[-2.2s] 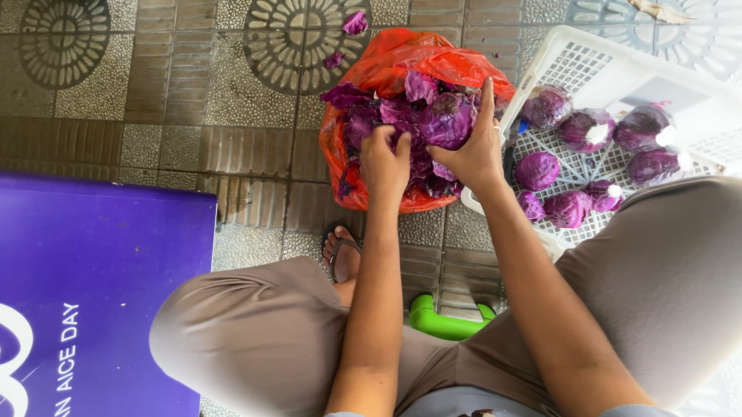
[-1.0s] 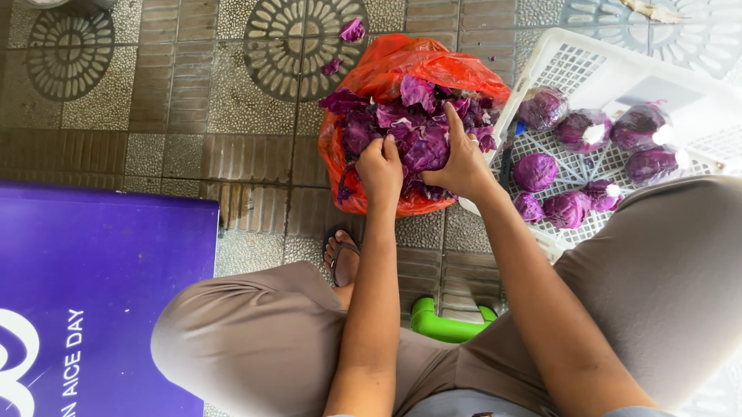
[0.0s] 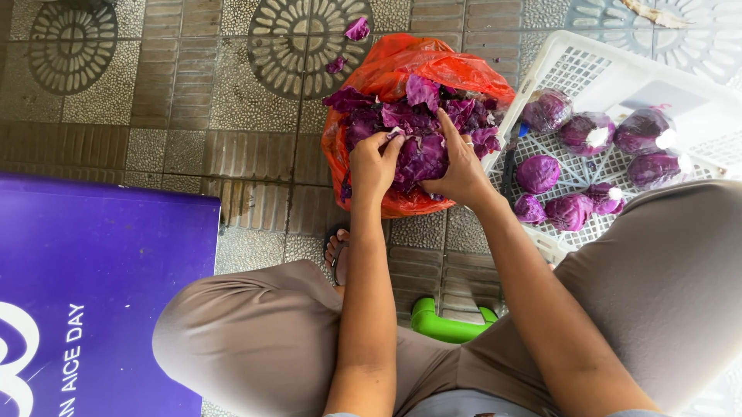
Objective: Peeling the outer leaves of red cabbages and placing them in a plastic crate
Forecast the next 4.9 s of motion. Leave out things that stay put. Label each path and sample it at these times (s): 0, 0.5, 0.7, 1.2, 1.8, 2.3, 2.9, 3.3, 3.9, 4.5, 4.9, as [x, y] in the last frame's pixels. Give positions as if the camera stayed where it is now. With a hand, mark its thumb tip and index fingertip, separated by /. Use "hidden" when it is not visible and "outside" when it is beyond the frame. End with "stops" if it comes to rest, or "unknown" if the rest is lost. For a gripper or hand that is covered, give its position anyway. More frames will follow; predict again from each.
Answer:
red cabbage head: [425, 158] [432, 149] [438, 140] [431, 146] [390, 139] [400, 134] [419, 145] [414, 148] [418, 148] [423, 154] [426, 155]
left hand: [403, 139]/[400, 137] [367, 139]/[372, 142] [386, 132]/[364, 133] [420, 140]/[389, 146] [382, 135]/[382, 134] [418, 145]/[385, 115] [418, 160]/[396, 143] [403, 157]/[397, 152] [403, 146]/[398, 137] [417, 147]/[400, 141] [409, 146]/[411, 144]
right hand: [423, 185]/[441, 109] [420, 183]/[449, 112] [424, 168]/[467, 97] [417, 172]/[460, 94] [435, 162]/[472, 86] [445, 139]/[447, 103] [411, 176]/[438, 135] [409, 176]/[427, 128] [414, 176]/[433, 126] [420, 183]/[437, 131] [427, 187]/[435, 134]

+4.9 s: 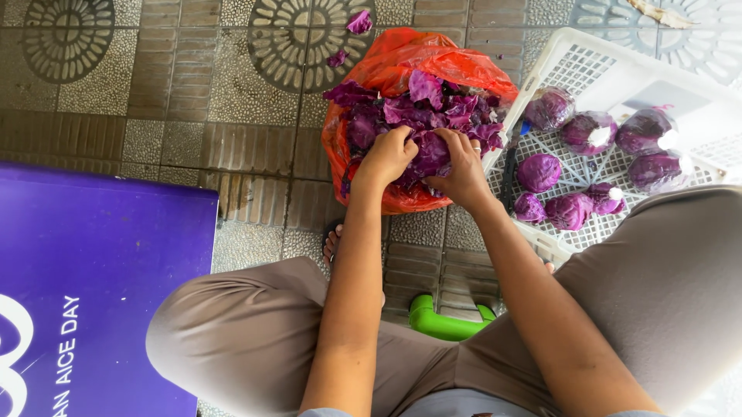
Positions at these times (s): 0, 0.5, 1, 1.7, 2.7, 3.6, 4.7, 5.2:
red cabbage head: [428, 153] [429, 161] [439, 156] [441, 152] [448, 150] [477, 126] [459, 135] [464, 136]
purple cabbage leaf: hidden hidden hidden hidden [433, 145] [396, 130] [403, 117] hidden
left hand: [411, 143]/[412, 141] [405, 147]/[407, 144] [419, 145]/[413, 146] [417, 143]/[416, 142] [434, 151]/[431, 154] [378, 120]/[377, 115] [423, 127]/[426, 117] [390, 104]/[396, 134]
right hand: [428, 185]/[437, 132] [435, 188]/[438, 136] [418, 174]/[457, 137] [426, 174]/[454, 134] [431, 169]/[459, 133] [504, 123]/[483, 121] [481, 114]/[484, 112] [495, 112]/[480, 119]

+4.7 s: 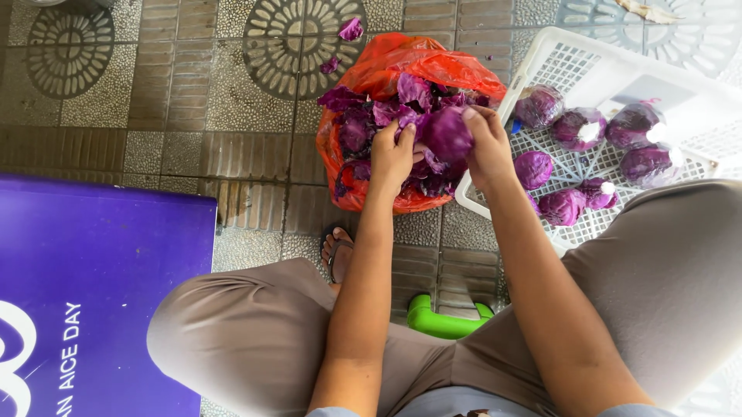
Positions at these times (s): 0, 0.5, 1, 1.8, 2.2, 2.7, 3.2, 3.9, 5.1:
red cabbage head: [448, 133] [451, 133] [453, 131] [417, 112] [409, 115] [416, 114] [422, 118] [390, 110] [399, 132]
black-handled knife: [498, 171] [498, 171] [498, 171] [498, 171] [498, 171] [496, 164] [493, 164] [503, 89] [445, 151]
cabbage stem end: hidden hidden hidden [423, 80] [410, 82] [411, 83] [447, 92] [407, 78] [421, 107]
left hand: [411, 126]/[414, 117] [376, 104]/[385, 134] [318, 108]/[376, 85] [430, 139]/[394, 87] [394, 120]/[399, 117] [394, 115]/[414, 114] [419, 125]/[403, 101] [372, 112]/[389, 104] [378, 116]/[406, 116]
right hand: [467, 111]/[471, 109] [480, 109]/[466, 116] [478, 109]/[477, 102] [440, 129]/[444, 94] [485, 108]/[474, 95] [475, 178]/[489, 174] [475, 181]/[492, 183] [485, 127]/[475, 84] [431, 154]/[426, 95]

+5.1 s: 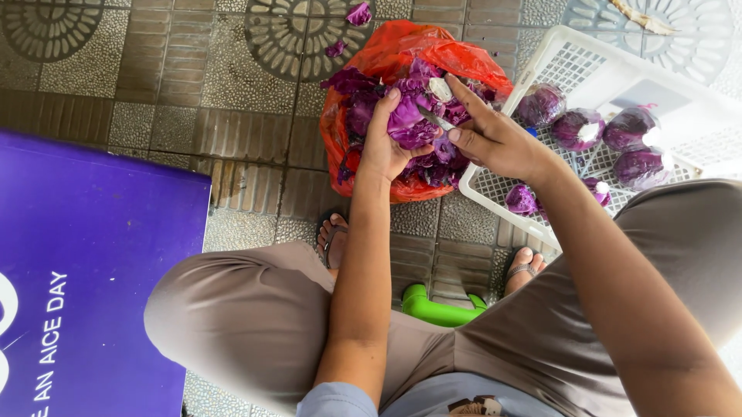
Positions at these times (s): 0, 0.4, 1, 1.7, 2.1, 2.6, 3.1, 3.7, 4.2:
red cabbage head: [415, 114] [423, 116] [432, 129] [441, 123] [410, 135] [404, 122] [410, 109] [427, 110] [439, 112]
black-handled knife: [464, 134] [461, 126] [493, 136] [502, 137] [501, 135] [471, 158] [471, 118] [505, 141] [505, 141]
cabbage stem end: [439, 89] [447, 91] [458, 102] [470, 94] [466, 82] [437, 106] hidden hidden hidden
left hand: [397, 94]/[422, 98] [406, 96]/[432, 105] [419, 98]/[448, 125] [427, 91]/[458, 115] [402, 118]/[422, 104] [377, 95]/[415, 104] [391, 108]/[411, 104] [428, 108]/[419, 95] [447, 98]/[428, 100]
right hand: [450, 135]/[448, 76] [453, 127]/[450, 77] [466, 122]/[457, 93] [482, 112]/[465, 83] [479, 112]/[466, 89] [451, 127]/[445, 120] [460, 133]/[472, 108] [446, 114]/[447, 74] [468, 95]/[462, 76]

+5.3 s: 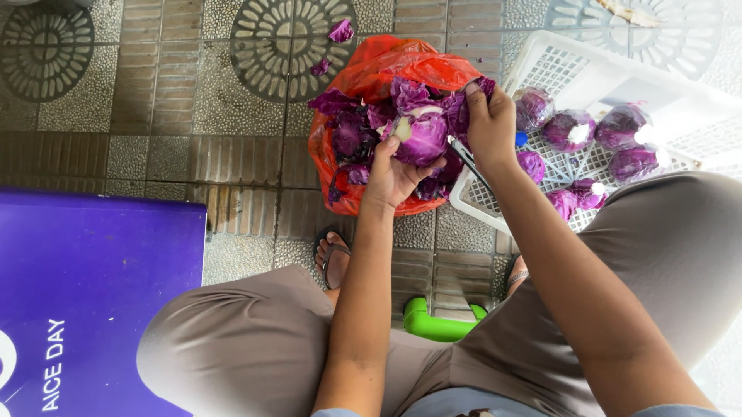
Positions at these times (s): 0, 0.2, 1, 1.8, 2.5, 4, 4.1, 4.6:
red cabbage head: [419, 136] [408, 138] [413, 128] [405, 128] [404, 134] [406, 137] [403, 141] [404, 134]
left hand: [401, 139]/[424, 130] [388, 133]/[408, 127] [402, 116]/[391, 120] [421, 149]/[391, 100] [424, 154]/[399, 110] [420, 149]/[405, 99] [415, 159]/[408, 102] [420, 155]/[403, 94]
right hand: [468, 85]/[467, 102] [458, 112]/[451, 74] [439, 112]/[430, 99] [418, 138]/[417, 100] [425, 129]/[421, 118] [409, 142]/[403, 111] [413, 147]/[408, 117] [426, 111]/[422, 102]

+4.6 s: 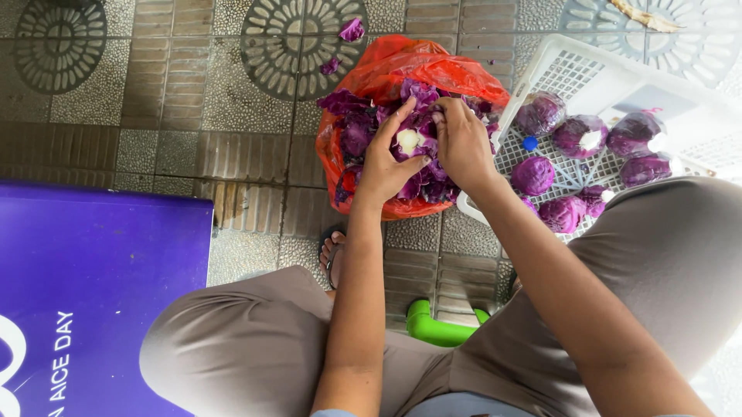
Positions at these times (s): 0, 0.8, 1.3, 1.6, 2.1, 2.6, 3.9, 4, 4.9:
red cabbage head: [414, 139] [416, 140] [416, 141] [417, 142] [403, 137] [417, 148] [397, 130] [394, 133] [369, 129]
large purple cabbage leaf: hidden hidden hidden [443, 139] [450, 126] [456, 122] [448, 102] [447, 100] [423, 116]
left hand: [429, 160]/[415, 99] [431, 163]/[410, 99] [427, 162]/[403, 89] [428, 163]/[408, 92] [416, 161]/[396, 106] [428, 156]/[414, 122] [392, 139]/[390, 118] [385, 127]/[397, 118] [347, 121]/[356, 126]
right hand: [437, 116]/[433, 107] [449, 130]/[416, 108] [436, 161]/[432, 117] [432, 162]/[426, 128] [440, 131]/[450, 127] [444, 113]/[462, 115] [454, 116]/[469, 85] [460, 115]/[474, 87] [424, 149]/[423, 104]

